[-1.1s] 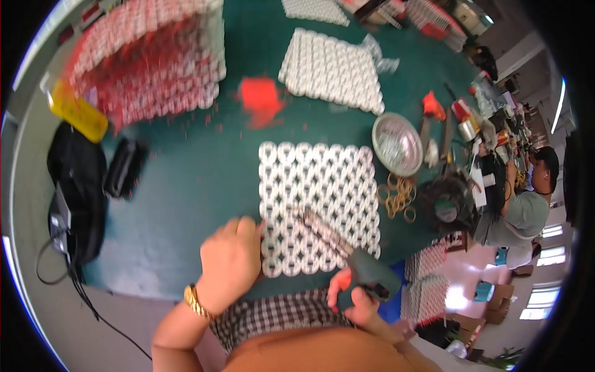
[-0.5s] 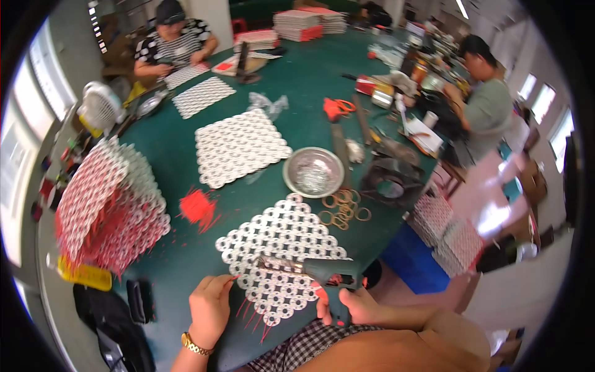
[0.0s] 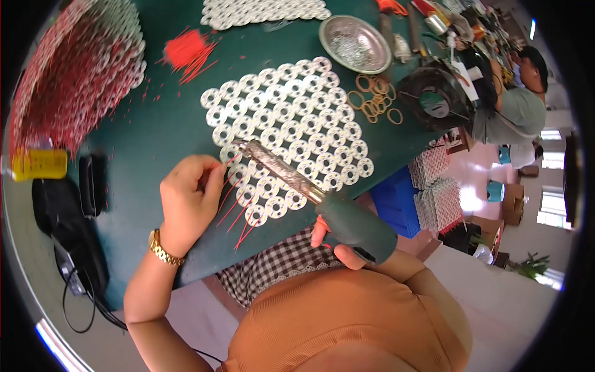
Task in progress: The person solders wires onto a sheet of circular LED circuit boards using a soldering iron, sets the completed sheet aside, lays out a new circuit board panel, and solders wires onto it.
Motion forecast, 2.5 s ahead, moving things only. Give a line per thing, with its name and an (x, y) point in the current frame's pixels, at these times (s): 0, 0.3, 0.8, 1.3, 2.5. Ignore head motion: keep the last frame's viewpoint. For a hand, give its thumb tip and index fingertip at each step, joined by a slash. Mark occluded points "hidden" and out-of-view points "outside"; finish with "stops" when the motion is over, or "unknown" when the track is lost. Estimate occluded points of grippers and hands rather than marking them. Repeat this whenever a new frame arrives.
dark green soldering gun: (337, 210) (330, 214) (318, 207) (329, 206) (334, 205)
small bunch of thin red wires: (226, 165) (226, 171) (226, 170) (228, 170) (216, 156)
right hand: (323, 247)/(319, 233) (319, 242)/(312, 236) (315, 237)/(312, 225) (324, 236)/(324, 229) (329, 246)/(323, 216)

